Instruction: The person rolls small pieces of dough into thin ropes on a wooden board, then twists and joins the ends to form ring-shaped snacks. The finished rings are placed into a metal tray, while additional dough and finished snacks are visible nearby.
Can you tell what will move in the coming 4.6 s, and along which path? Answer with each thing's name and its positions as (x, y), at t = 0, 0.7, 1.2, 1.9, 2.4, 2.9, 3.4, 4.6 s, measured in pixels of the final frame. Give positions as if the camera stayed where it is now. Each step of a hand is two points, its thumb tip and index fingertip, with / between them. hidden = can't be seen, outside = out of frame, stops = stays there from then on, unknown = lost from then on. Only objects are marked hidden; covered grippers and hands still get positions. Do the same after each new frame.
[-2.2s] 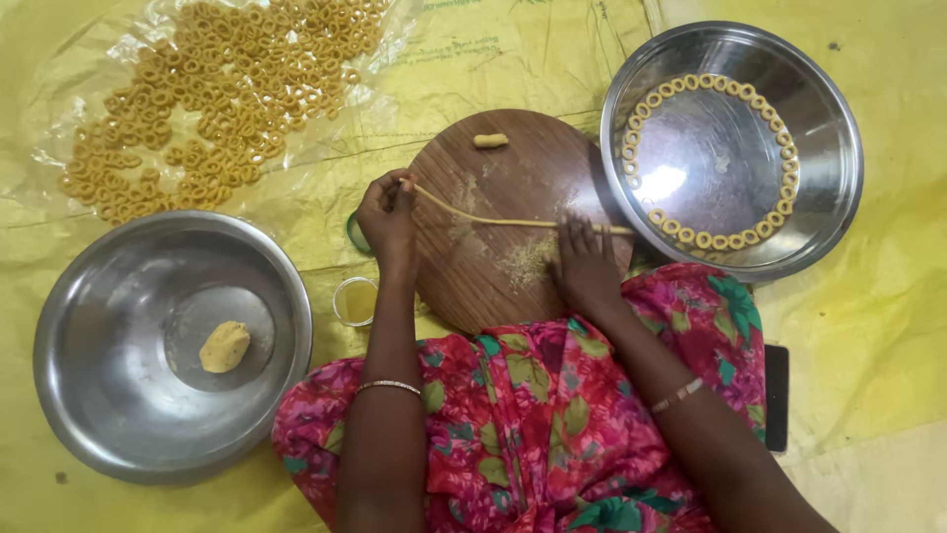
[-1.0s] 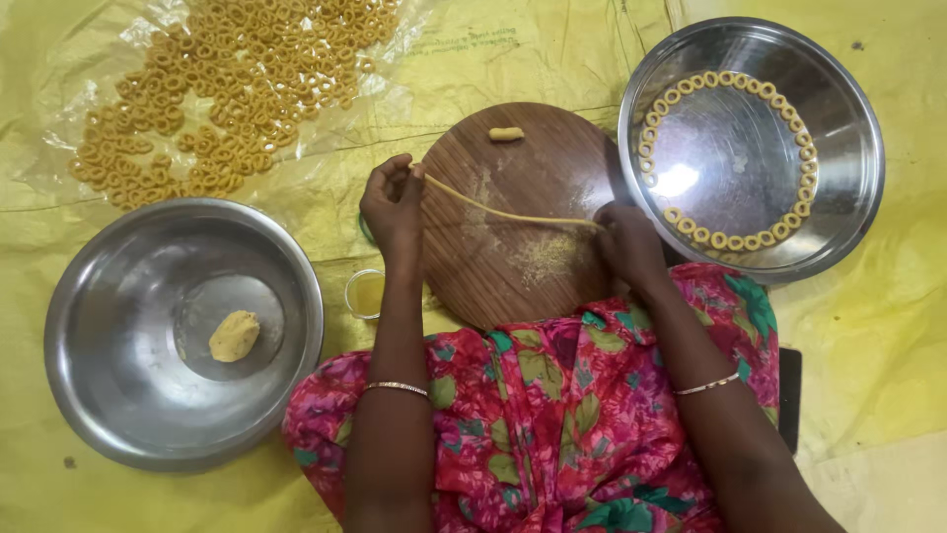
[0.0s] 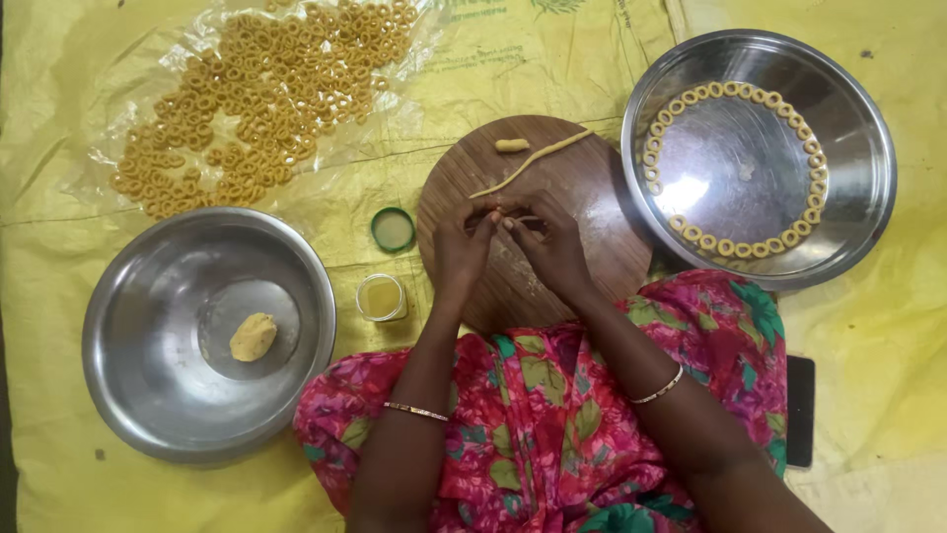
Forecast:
long dough rope: (530, 160) (503, 182) (524, 163) (526, 160) (533, 156) (532, 156) (524, 165) (531, 158)
left hand: (495, 213)/(494, 204) (486, 225)/(490, 223) (512, 211)/(512, 202) (520, 215)/(521, 213) (520, 219)/(506, 206) (515, 227)/(516, 211) (500, 211)/(499, 206) (514, 218)/(515, 217)
right hand: (503, 226)/(504, 205) (537, 249)/(533, 238) (538, 222)/(535, 212) (534, 223)/(529, 217) (532, 225)/(530, 210) (531, 233)/(533, 219) (533, 223)/(530, 209) (533, 220)/(528, 216)

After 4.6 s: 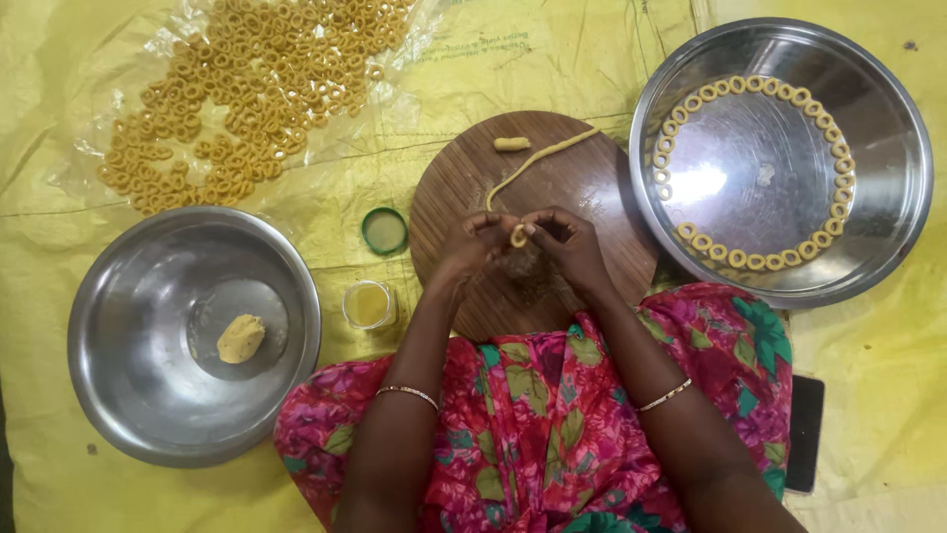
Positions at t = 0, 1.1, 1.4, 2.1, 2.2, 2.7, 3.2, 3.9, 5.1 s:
left hand: (510, 224)/(511, 222) (474, 240)/(474, 239) (500, 233)/(496, 233) (505, 215)/(510, 211) (507, 218)/(507, 214) (513, 225)/(514, 223) (513, 226)/(509, 222) (517, 234)/(512, 222) (512, 220)/(517, 221)
right hand: (529, 229)/(525, 223) (551, 217)/(551, 205) (547, 221)/(548, 208) (532, 229)/(530, 215) (529, 228)/(530, 220) (524, 231)/(520, 225) (524, 235)/(521, 219) (527, 238)/(528, 220) (537, 223)/(537, 214)

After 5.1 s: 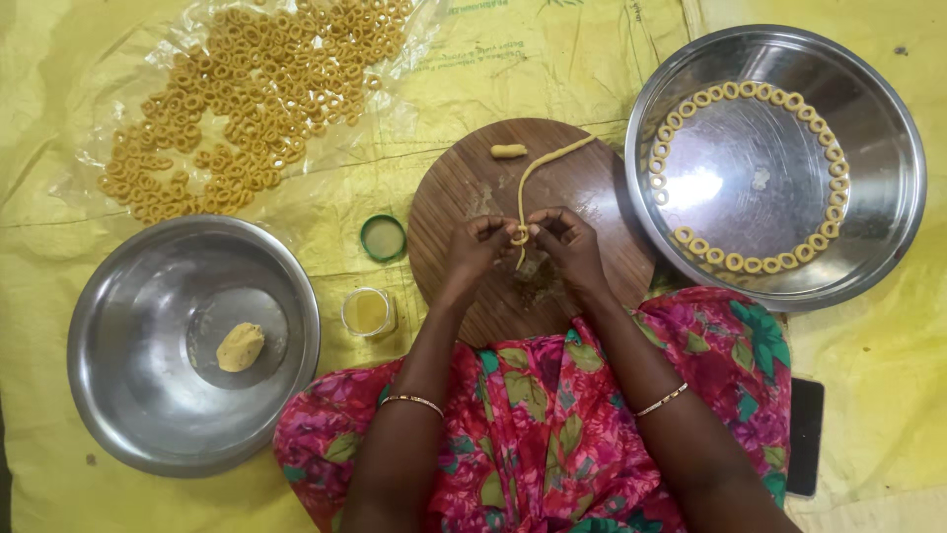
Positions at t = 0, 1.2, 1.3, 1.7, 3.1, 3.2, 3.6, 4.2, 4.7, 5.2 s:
long dough rope: (533, 166) (533, 166) (533, 166) (533, 166) (533, 166) (534, 166) (542, 179) (554, 185) (559, 180) (564, 173)
small dough ring: (519, 234) (521, 236) (521, 236) hidden (462, 222) stops
left hand: (510, 227)/(515, 227) (511, 230)/(508, 219) (511, 231)/(507, 219) (471, 218)/(475, 209) (493, 222)/(499, 224) (489, 219)/(506, 226) (497, 221)/(507, 222) (508, 223)/(511, 222) (515, 229)/(515, 226) (518, 231)/(517, 228)
right hand: (534, 229)/(534, 221) (535, 229)/(536, 217) (535, 230)/(535, 219) (532, 243)/(529, 234) (523, 249)/(525, 237) (518, 248)/(518, 235) (497, 274)/(493, 256) (536, 230)/(533, 225) (527, 234)/(531, 231) (532, 240)/(527, 227)

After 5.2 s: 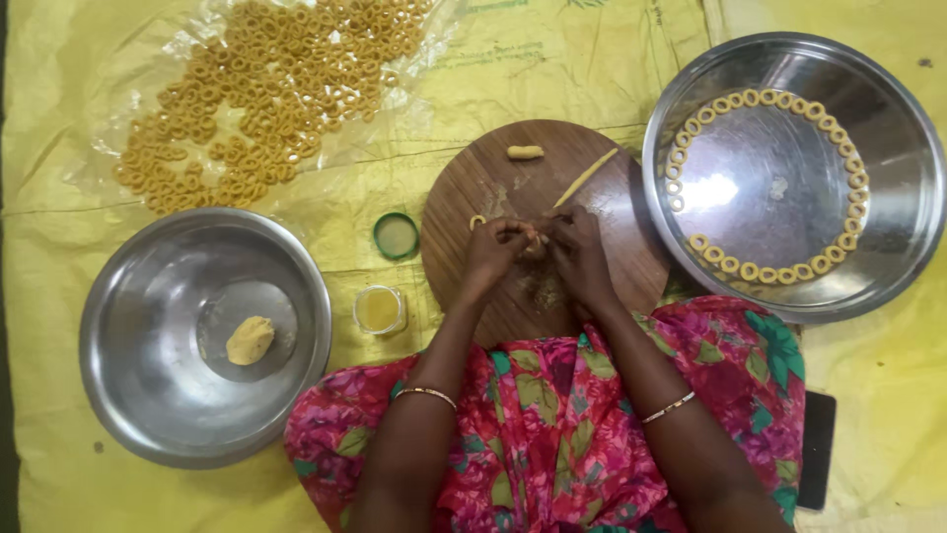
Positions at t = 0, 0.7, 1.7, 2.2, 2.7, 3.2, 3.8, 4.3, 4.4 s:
small dough ring: hidden hidden (536, 231) (537, 237) (538, 238) (537, 239) (537, 239) (510, 222) (512, 224)
left hand: (533, 232)/(533, 229) (512, 219)/(509, 214) (529, 219)/(535, 218) (534, 230)/(530, 217) (531, 230)/(531, 216) (534, 232)/(535, 229) (530, 231)/(531, 215) (501, 217)/(501, 211) (502, 218)/(503, 213)

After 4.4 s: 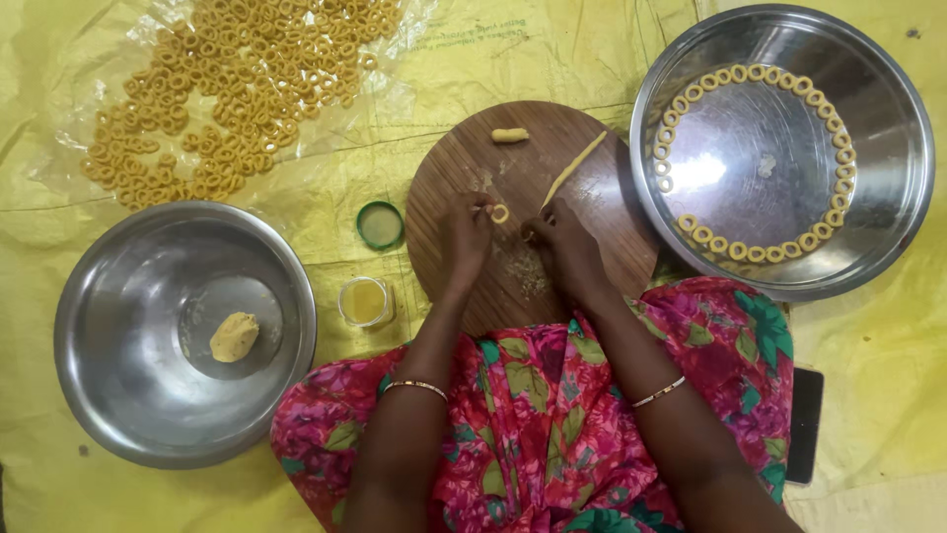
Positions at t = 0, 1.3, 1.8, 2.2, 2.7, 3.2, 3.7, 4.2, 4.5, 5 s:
long dough rope: (570, 169) (539, 199) (545, 196) (551, 197) (563, 191) (567, 189) (568, 198) (578, 191) stops
small dough ring: hidden hidden hidden hidden (523, 227) (514, 216) (504, 205) (527, 222) stops
left hand: (488, 208)/(489, 202) (513, 220)/(516, 219) (515, 213)/(518, 207) (517, 213)/(523, 208) (524, 221)/(527, 214) (518, 230)/(517, 206) (500, 198)/(499, 191) (521, 211)/(526, 214) stops
right hand: (534, 244)/(529, 233) (539, 239)/(540, 232) (537, 223)/(532, 217) (534, 223)/(534, 219) (544, 219)/(540, 213) (534, 230)/(531, 219) (533, 233)/(529, 218) (539, 217)/(541, 206) stops

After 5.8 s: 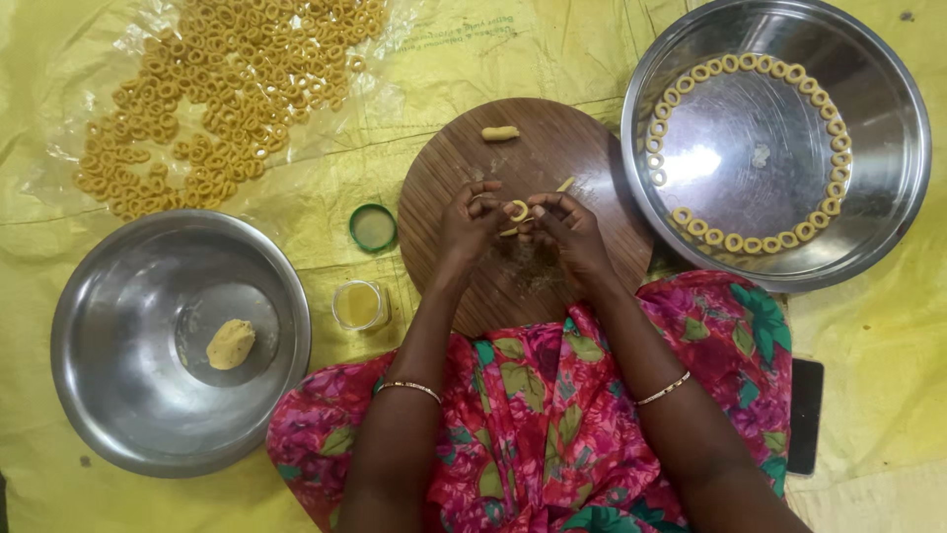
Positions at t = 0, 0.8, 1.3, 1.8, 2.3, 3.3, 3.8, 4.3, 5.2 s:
small dough ring: hidden hidden hidden hidden hidden (481, 209) (479, 209) (555, 181) (668, 141)
small dough ring: (516, 210) (524, 212) (598, 202) (661, 194) stops
left hand: (510, 205)/(499, 186) (506, 203)/(507, 192) (501, 204)/(504, 199) (502, 204)/(505, 199) (501, 203)/(505, 198) (462, 187)/(461, 179) (454, 180)/(442, 166) (470, 185)/(462, 171) (480, 194)/(476, 175)
right hand: (537, 211)/(531, 202) (535, 211)/(530, 209) (677, 168)/(685, 171) (680, 185)/(681, 189) (684, 184)/(679, 189) (622, 199)/(633, 181) (486, 211)/(482, 200) (648, 129)/(654, 119) (683, 145)/(685, 140)

